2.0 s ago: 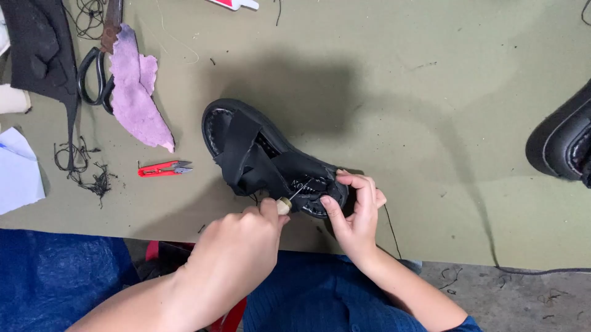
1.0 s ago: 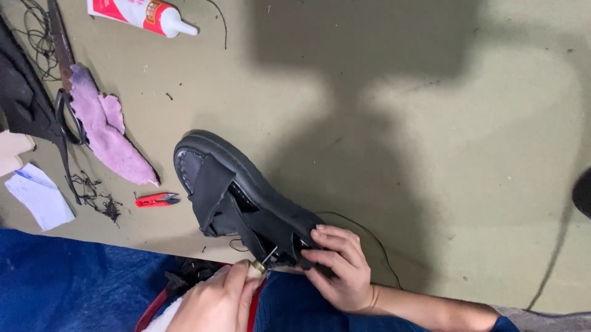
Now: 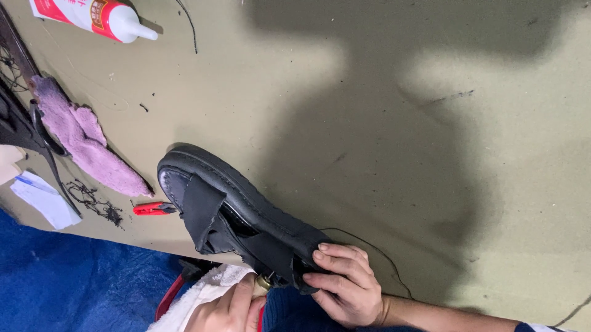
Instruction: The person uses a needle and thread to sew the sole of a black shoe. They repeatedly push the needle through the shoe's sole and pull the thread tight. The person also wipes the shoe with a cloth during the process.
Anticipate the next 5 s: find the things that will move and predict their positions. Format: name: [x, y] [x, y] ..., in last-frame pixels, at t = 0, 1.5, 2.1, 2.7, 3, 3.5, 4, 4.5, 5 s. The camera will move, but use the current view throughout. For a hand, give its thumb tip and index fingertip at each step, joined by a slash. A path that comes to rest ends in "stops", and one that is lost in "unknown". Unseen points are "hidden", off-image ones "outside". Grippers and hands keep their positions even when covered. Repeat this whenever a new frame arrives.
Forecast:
black sandal: [235, 221] [235, 254] [218, 275] [221, 267] [224, 265] [222, 280] [222, 291] [221, 296] [229, 273]
wooden-handled sewing awl: [262, 282] [266, 286] [265, 287] [275, 283] [270, 298] [270, 303] [270, 308] [263, 315] [264, 307]
left hand: [267, 301]/[251, 271] [269, 294]/[260, 287] [259, 300]/[270, 280] [271, 296]/[275, 269] [264, 307]/[282, 302] [264, 311]/[276, 309] [270, 315]/[282, 308] [270, 323]/[276, 306] [275, 309]/[271, 304]
right hand: [312, 284]/[308, 279] [318, 323]/[328, 280] [262, 325]/[278, 293] [265, 324]/[282, 290] [267, 322]/[284, 287] outside/[278, 294] outside/[276, 305] outside/[276, 309] outside/[286, 312]

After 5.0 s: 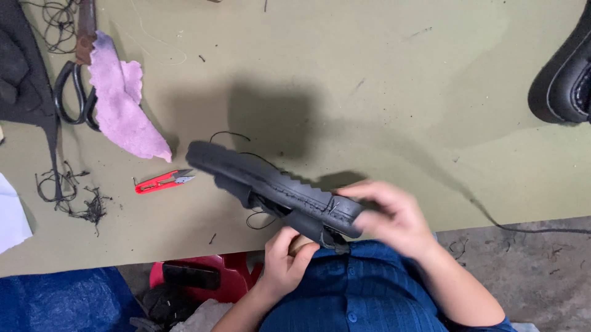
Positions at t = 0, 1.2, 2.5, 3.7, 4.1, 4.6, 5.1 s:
black sewing thread: [330, 205] [359, 176] [327, 215] [333, 216] [336, 214] [356, 202] [404, 227]
left hand: [313, 242]/[307, 240] [308, 241]/[304, 232] [309, 245]/[303, 230] [309, 245]/[303, 229] [309, 246]/[303, 229] [310, 245]/[304, 227] [304, 250]/[306, 229]
right hand: [354, 219]/[343, 194] [409, 169]/[400, 162] [322, 218]/[320, 217] [336, 231]/[334, 221] [341, 226]/[335, 219] [324, 240]/[334, 218] [323, 240]/[327, 221]

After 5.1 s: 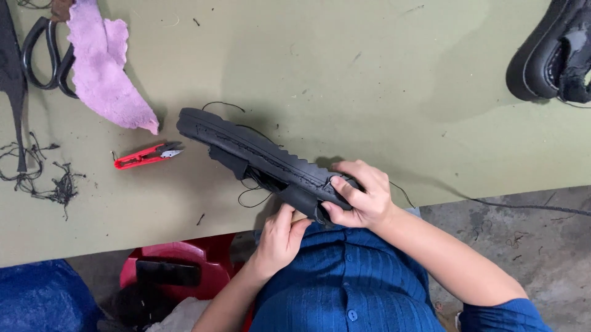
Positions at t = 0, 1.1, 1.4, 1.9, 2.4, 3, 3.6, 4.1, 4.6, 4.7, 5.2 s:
black sandal: [264, 161] [266, 165] [279, 144] [297, 132] [310, 126] [305, 127] [298, 128] stops
wooden-handled sewing awl: [298, 216] [301, 218] [302, 216] [299, 220] [296, 215] [293, 219] [292, 220] [290, 213] [291, 215] [292, 215] [273, 224]
black sewing thread: [403, 192] [251, 196] [256, 195] [246, 171] [252, 170] [249, 171] [251, 173] [248, 172] [248, 170] [248, 170] [243, 158]
left hand: [304, 221]/[304, 201] [305, 230]/[294, 208] [302, 231]/[296, 213] [299, 237]/[293, 220] [300, 230]/[292, 214] [295, 235]/[286, 217] [291, 233]/[286, 217] [289, 226]/[284, 209] [290, 228]/[285, 209] [290, 227]/[285, 209] [272, 237]/[277, 222]
right hand: [327, 203]/[331, 184] [329, 200]/[342, 177] [342, 178]/[352, 155] [333, 191]/[363, 135] [367, 173]/[368, 161] [353, 174]/[345, 171] [346, 182]/[335, 183] stops

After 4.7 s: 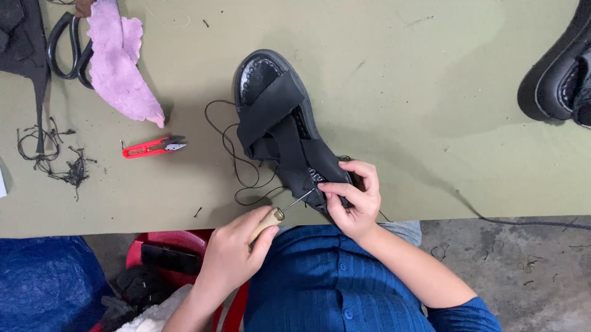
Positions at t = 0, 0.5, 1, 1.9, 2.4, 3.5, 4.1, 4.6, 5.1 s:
black sandal: [288, 129] [289, 130] [288, 133] [291, 141] [287, 143] [270, 173] [246, 176] [243, 178] [241, 180]
wooden-handled sewing awl: [277, 216] [257, 223] [160, 231] hidden hidden [206, 99] [215, 113] [216, 119] [205, 126]
black sewing thread: [238, 168] [233, 156] [229, 202] [84, 243] [197, 175] [308, 203] [280, 220] [375, 290] [400, 314]
left hand: [273, 228]/[271, 209] [254, 236]/[262, 221] [160, 244]/[178, 218] outside outside [222, 96]/[229, 92] [213, 104]/[228, 110] [210, 113]/[224, 116] [209, 115]/[224, 114]
right hand: [332, 187]/[323, 187] [334, 188]/[323, 188] [331, 190]/[322, 190] [331, 193]/[323, 191] [368, 195]/[367, 169] [327, 216]/[329, 210] [424, 310]/[426, 310] unknown

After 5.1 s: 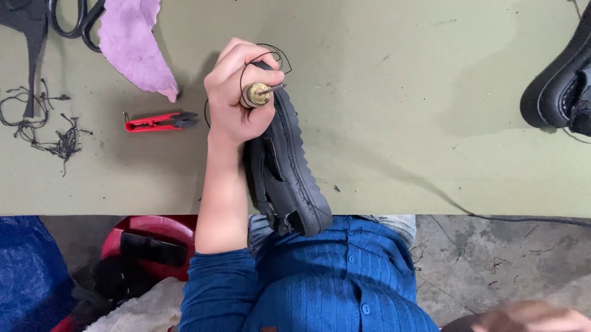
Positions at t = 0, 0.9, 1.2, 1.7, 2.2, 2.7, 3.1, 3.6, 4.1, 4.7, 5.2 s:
black sandal: [284, 155] [290, 140] [305, 129] [299, 125] [300, 125] [301, 124] [294, 131] [277, 141] [273, 144] [274, 142] [278, 145]
wooden-handled sewing awl: [259, 94] [232, 198] [253, 220] [270, 202] [266, 194] [253, 192] [225, 173] [303, 208] [313, 214] [311, 216] [236, 188]
black sewing thread: [443, 290] [216, 113] [252, 159] [244, 161] [244, 157] [240, 156] [256, 159] [254, 163] [253, 167] [253, 167] [218, 166]
left hand: [265, 83]/[279, 83] [252, 190]/[247, 166] [277, 214]/[274, 214] [296, 201]/[290, 210] [290, 188]/[283, 204] [279, 189]/[273, 204] [250, 176]/[254, 161] [305, 205]/[308, 198] [310, 206]/[307, 202] [317, 208]/[310, 203] [259, 194]/[258, 169]
right hand: outside [319, 210]/[339, 163] [324, 201]/[349, 159] [326, 197]/[359, 149] [327, 199]/[357, 151] [326, 195]/[357, 149] [321, 199]/[344, 159] [311, 204]/[328, 171] [310, 209]/[324, 172] [308, 209]/[325, 172] [309, 208]/[330, 168]

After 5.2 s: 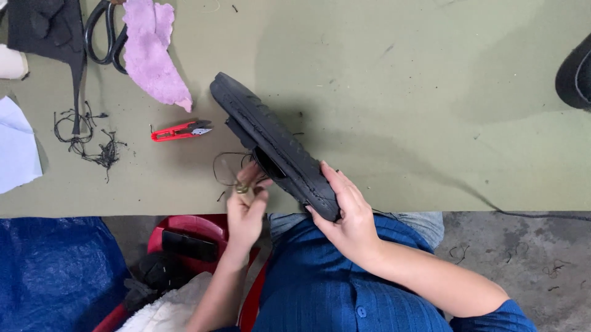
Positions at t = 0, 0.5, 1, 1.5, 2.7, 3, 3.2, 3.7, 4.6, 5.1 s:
black sandal: [273, 146] [271, 145] [275, 147] [273, 147] [279, 145] [306, 128] [318, 117] [322, 116] [320, 110] [326, 114]
wooden-handled sewing awl: [242, 188] [304, 205] [192, 185] [246, 175] [251, 181] [264, 187] [269, 189] [335, 229] [295, 160] [288, 156]
black sewing thread: [224, 168] [253, 187] [238, 169] [219, 170] [223, 172] [239, 171] [242, 172] [264, 178] [265, 174] [415, 180]
left hand: [265, 193]/[262, 170] [318, 196]/[308, 189] [218, 179]/[216, 181] [260, 183]/[254, 155] [263, 190]/[259, 157] [274, 195]/[271, 165] [276, 196]/[277, 169] [335, 225]/[343, 214] [320, 168]/[322, 146] [309, 170]/[310, 136]
right hand: [308, 206]/[324, 166] [310, 205]/[320, 169] [309, 206]/[325, 164] [306, 207]/[323, 164] [311, 206]/[331, 162] [339, 188]/[361, 143] [373, 167]/[371, 144] [410, 167]/[410, 153] [338, 183]/[346, 181] unknown

